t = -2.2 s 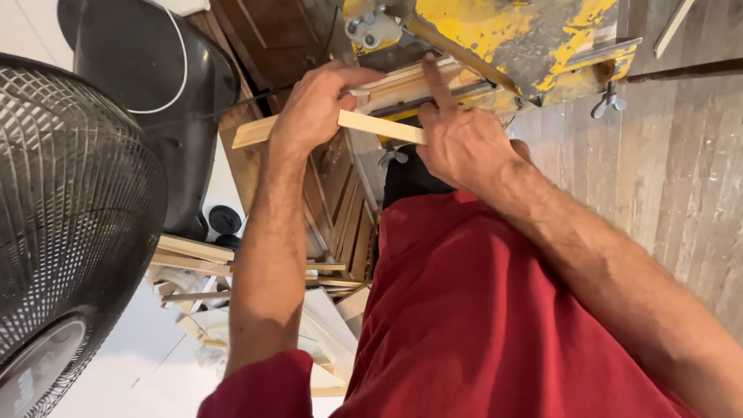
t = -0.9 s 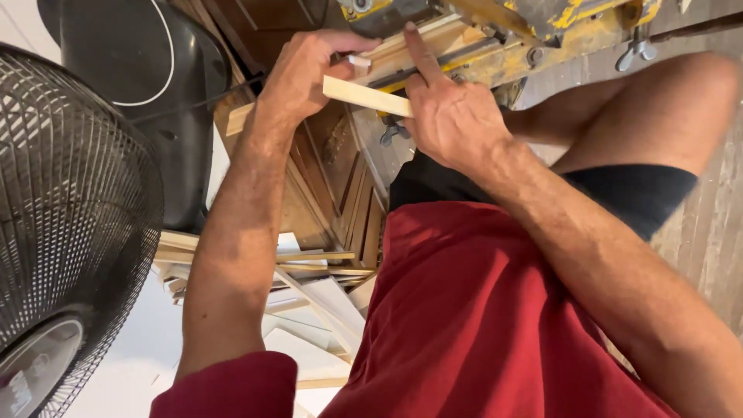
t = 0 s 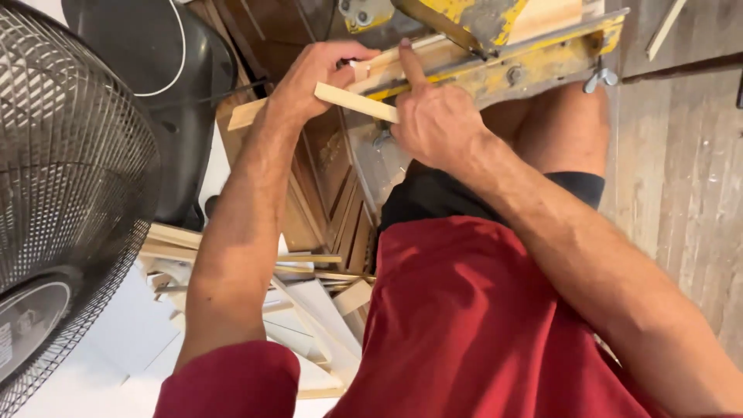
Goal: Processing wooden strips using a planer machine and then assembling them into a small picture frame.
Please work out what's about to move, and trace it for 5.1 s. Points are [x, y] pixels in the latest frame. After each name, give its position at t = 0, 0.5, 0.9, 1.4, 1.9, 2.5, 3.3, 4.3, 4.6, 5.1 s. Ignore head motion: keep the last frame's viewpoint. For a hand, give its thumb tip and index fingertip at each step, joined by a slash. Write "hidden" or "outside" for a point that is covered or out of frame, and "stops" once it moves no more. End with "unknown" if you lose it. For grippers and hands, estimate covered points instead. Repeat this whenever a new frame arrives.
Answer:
short mitred wooden strip: [395, 52] [397, 56] [398, 53] [398, 57] [396, 55] [393, 58] [395, 56] [391, 57] [393, 57] [384, 64]
left hand: [343, 74]/[377, 57] [358, 71]/[379, 57] [348, 73]/[378, 54] [359, 73]/[376, 57] [340, 76]/[379, 53] [358, 73]/[380, 56] [349, 72]/[385, 53] [360, 73]/[385, 53] [357, 73]/[386, 52] [343, 68]/[338, 78]
right hand: [395, 119]/[423, 121] [396, 124]/[418, 115] [393, 117]/[418, 116] [397, 113]/[417, 117] [396, 116]/[416, 111] [391, 117]/[414, 113] [390, 121]/[411, 110] stops

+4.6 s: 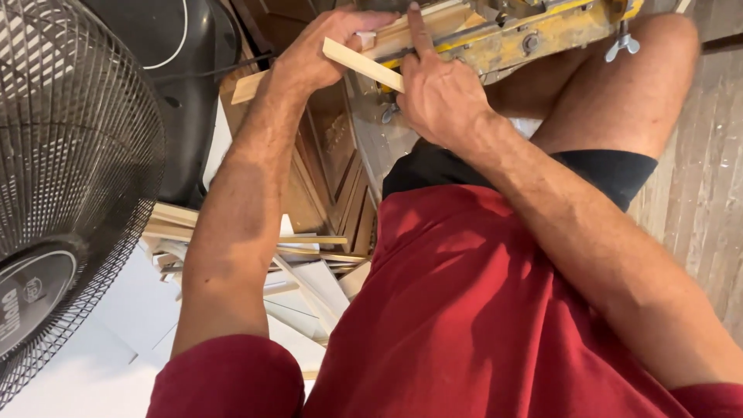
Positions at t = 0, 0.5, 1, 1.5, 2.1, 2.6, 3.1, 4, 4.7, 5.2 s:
short mitred wooden strip: [367, 66] [367, 66] [365, 66] [364, 67] [365, 67] [365, 67] [364, 66] [365, 59] [364, 59] [460, 126]
left hand: [365, 40]/[397, 17] [350, 36]/[345, 46] [373, 40]/[397, 16] [350, 45]/[400, 15] [353, 43]/[398, 14] [364, 39]/[399, 15] [349, 39]/[385, 29] [360, 36]/[396, 17] [349, 35]/[379, 35] [361, 39]/[384, 3]
right hand: [401, 88]/[422, 78] [403, 85]/[417, 79] [398, 88]/[421, 81] [400, 89]/[419, 80] [400, 88]/[416, 80] [400, 88]/[420, 79] [400, 87]/[416, 77] [405, 80]/[424, 80] [400, 85]/[419, 77] [479, 153]/[469, 118]

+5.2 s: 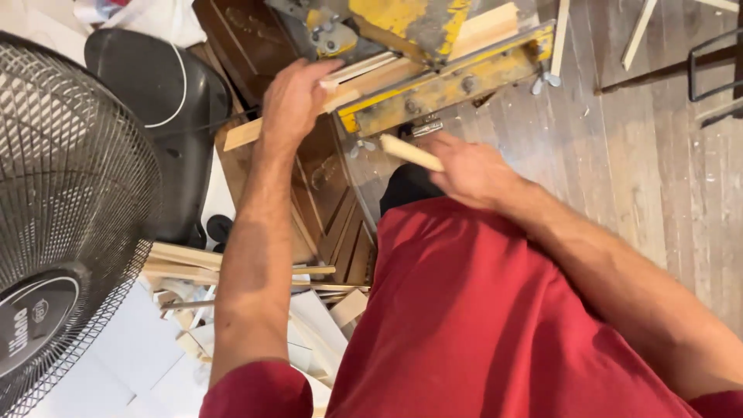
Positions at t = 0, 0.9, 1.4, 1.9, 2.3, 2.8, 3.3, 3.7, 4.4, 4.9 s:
short mitred wooden strip: [414, 154] [718, 163] outside [714, 171] outside [727, 203] [735, 211] outside outside outside
short mitred wooden strip: [359, 69] [684, 145] [723, 126] [720, 154] [737, 169] [722, 196] [729, 207] outside outside outside
blue pencil: hidden hidden hidden [726, 193] [739, 202] [723, 232] [742, 239] outside outside outside
left hand: [322, 91]/[338, 61] [666, 185]/[668, 163] [670, 159]/[682, 136] [681, 193]/[698, 165] [719, 215]/outside outside outside outside outside outside
right hand: [433, 176]/[422, 147] [674, 191]/[670, 186] outside [713, 181]/[718, 177] [730, 193]/[735, 179] [697, 220]/[715, 201] [709, 223]/[728, 211] [724, 232]/outside outside outside

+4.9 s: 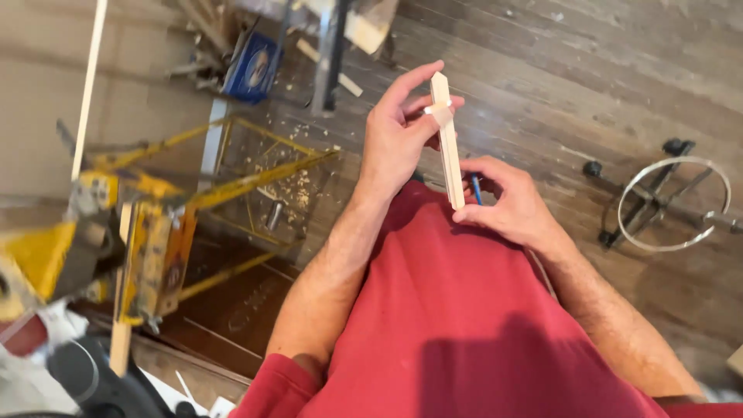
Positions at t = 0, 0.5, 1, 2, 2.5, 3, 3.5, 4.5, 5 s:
short mitred wooden strip: [448, 140] outside outside outside outside hidden hidden hidden hidden
short mitred wooden strip: [442, 142] outside outside hidden hidden hidden hidden hidden hidden
left hand: [445, 112]/[441, 67] outside outside outside unknown
right hand: [451, 217]/[454, 169] [737, 3]/[737, 10] outside outside unknown

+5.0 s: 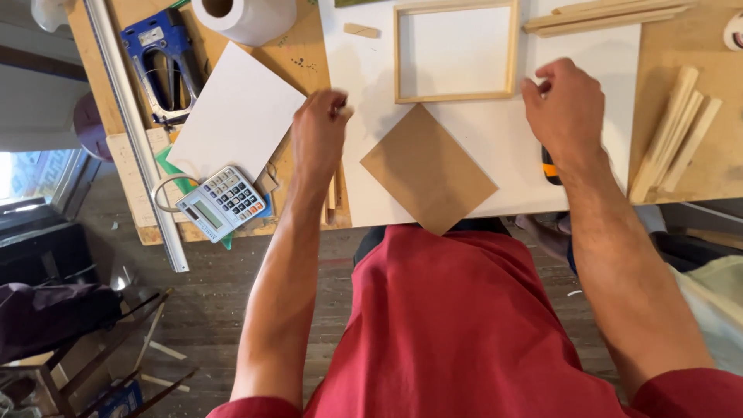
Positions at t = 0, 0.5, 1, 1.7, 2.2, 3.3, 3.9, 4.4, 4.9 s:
small wooden picture frame: [455, 51] [461, 44] [439, 158] [422, 170] [412, 153] [414, 173] [435, 187] [431, 168] [401, 181]
purple painting with brown backing: [430, 170] [430, 170] [430, 170] [430, 170] [430, 170] [430, 170] [429, 165] [443, 163] [485, 108]
left hand: [339, 113]/[346, 104] [378, 78]/[368, 60] [377, 205]/[377, 174] [370, 222]/[365, 189] [350, 192]/[353, 175] [362, 194]/[359, 179] [377, 206]/[383, 199] [374, 198]/[382, 198] [347, 210]/[357, 206]
right hand: [524, 81]/[540, 77] [513, 70]/[524, 73] [486, 177]/[503, 166] [489, 183]/[487, 167] [478, 166]/[479, 152] [478, 182]/[480, 168] [489, 168]/[489, 160] [478, 173]/[487, 172] [462, 150]/[469, 132]

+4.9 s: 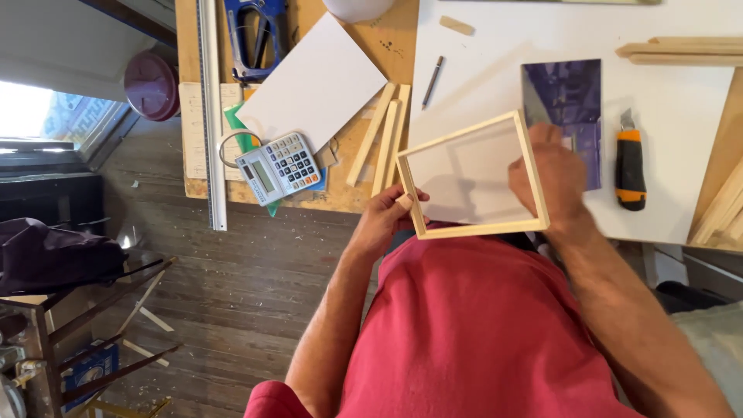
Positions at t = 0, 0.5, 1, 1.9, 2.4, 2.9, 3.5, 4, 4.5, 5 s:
small wooden picture frame: [472, 176] [437, 176] [426, 166] hidden hidden [475, 91] [507, 152] [520, 163] [510, 176] [507, 164]
purple painting with brown backing: [562, 124] [542, 123] [535, 98] stops
small green painting: hidden hidden hidden hidden hidden [694, 47] [516, 156] [522, 165] [510, 176] [507, 164]
left hand: [412, 196]/[420, 194] [384, 202]/[393, 196] [372, 183]/[385, 182] unknown
right hand: [529, 162]/[537, 147] [515, 170]/[556, 129] [516, 177]/[558, 135] unknown

